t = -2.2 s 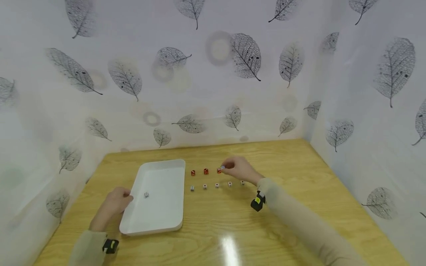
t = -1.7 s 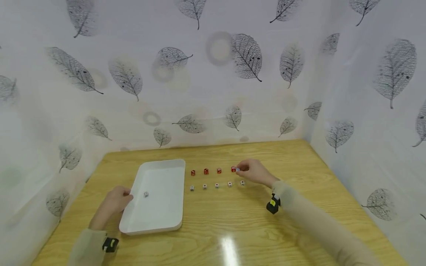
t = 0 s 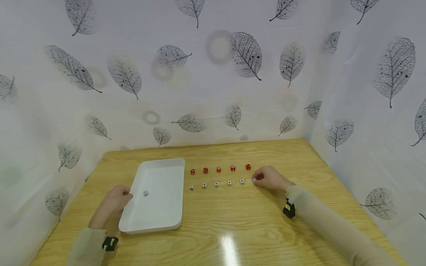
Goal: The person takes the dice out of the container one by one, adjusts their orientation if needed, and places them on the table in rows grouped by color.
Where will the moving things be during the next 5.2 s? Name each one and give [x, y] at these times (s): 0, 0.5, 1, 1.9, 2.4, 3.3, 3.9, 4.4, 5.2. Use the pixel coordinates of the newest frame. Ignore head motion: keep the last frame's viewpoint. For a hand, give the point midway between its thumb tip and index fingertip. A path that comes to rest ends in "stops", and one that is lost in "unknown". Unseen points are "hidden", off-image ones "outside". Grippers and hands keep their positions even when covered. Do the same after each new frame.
right hand: [253, 182] [253, 182] [252, 182] [241, 172] [225, 175] [196, 181] [177, 178] [159, 179] [146, 192]

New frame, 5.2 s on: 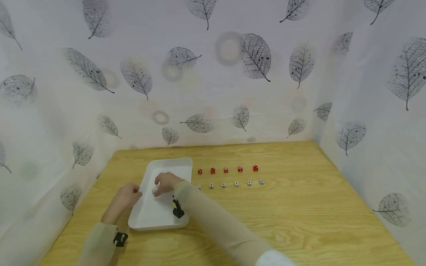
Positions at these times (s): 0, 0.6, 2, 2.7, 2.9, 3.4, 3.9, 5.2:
small white die: [154, 191] [153, 193] hidden [192, 171] [198, 172] [211, 174] [227, 171] [266, 174]
right hand: [155, 191] [153, 196] [166, 181] [191, 174] [196, 175] [209, 176] [226, 174] [265, 175]

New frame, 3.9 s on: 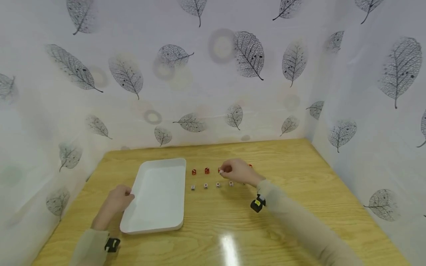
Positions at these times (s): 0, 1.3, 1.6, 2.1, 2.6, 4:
small white die: [221, 171] [260, 173] [262, 176] [266, 180] stops
right hand: [220, 174] [259, 175] [262, 177] [266, 181] stops

